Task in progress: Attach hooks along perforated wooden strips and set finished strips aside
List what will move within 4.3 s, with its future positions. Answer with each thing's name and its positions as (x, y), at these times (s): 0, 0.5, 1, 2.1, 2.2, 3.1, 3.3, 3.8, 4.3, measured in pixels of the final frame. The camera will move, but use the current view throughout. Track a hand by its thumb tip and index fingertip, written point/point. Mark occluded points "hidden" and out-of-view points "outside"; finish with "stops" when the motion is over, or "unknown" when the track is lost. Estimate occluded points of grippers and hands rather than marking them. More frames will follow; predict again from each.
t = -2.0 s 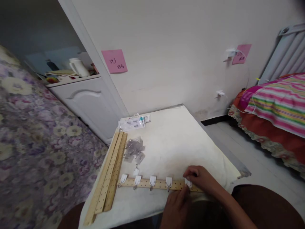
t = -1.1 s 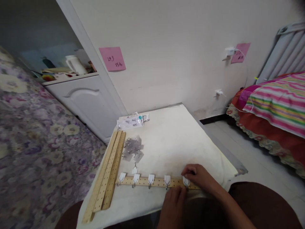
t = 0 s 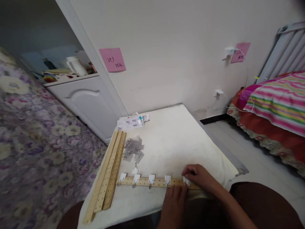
white adhesive hook: (135, 170) (135, 170) (135, 170) (135, 170) (135, 170) hidden hidden (153, 155) (147, 184)
left hand: (182, 203)/(187, 186) (181, 202)/(186, 186) (183, 202)/(187, 186) (182, 202)/(186, 185) (182, 204)/(187, 186) (134, 165)/(134, 167) (132, 163)/(134, 166) (154, 150)/(153, 154) (145, 188)/(143, 194)
right hand: (186, 175)/(184, 178) (189, 183)/(185, 179) (189, 183)/(185, 179) (189, 175)/(185, 171) (194, 165)/(190, 162) (197, 158)/(195, 157) (196, 157)/(194, 157) (191, 160)/(189, 163) (202, 189)/(194, 176)

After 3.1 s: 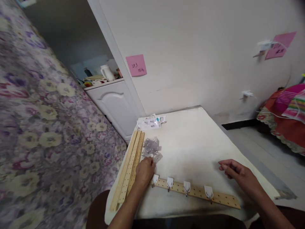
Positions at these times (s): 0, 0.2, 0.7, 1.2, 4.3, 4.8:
perforated wooden strip with hooks: (181, 188) (181, 188) (181, 188) (180, 186) (182, 159) (184, 160)
white adhesive hook: hidden hidden (175, 156) (171, 184) (172, 216) (196, 213)
left hand: (153, 163)/(153, 165) (152, 161)/(153, 164) (175, 151)/(174, 156) (169, 188)/(166, 194) (170, 219)/(170, 219) outside
right hand: (222, 166)/(219, 164) (221, 165)/(218, 164) (216, 168)/(213, 170) (228, 201)/(218, 185) (196, 187)/(200, 180) (195, 203)/(190, 208)

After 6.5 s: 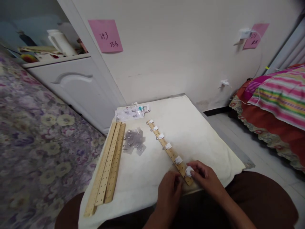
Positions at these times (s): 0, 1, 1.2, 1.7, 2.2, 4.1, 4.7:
white adhesive hook: (189, 171) (189, 174) (189, 174) (188, 174) (189, 174) (188, 175) (186, 179)
right hand: (190, 171)/(187, 166) (191, 174)/(187, 169) (191, 174)/(187, 169) (191, 175)/(188, 170) (191, 175)/(187, 170) (186, 173)/(189, 174) (184, 173)/(186, 172)

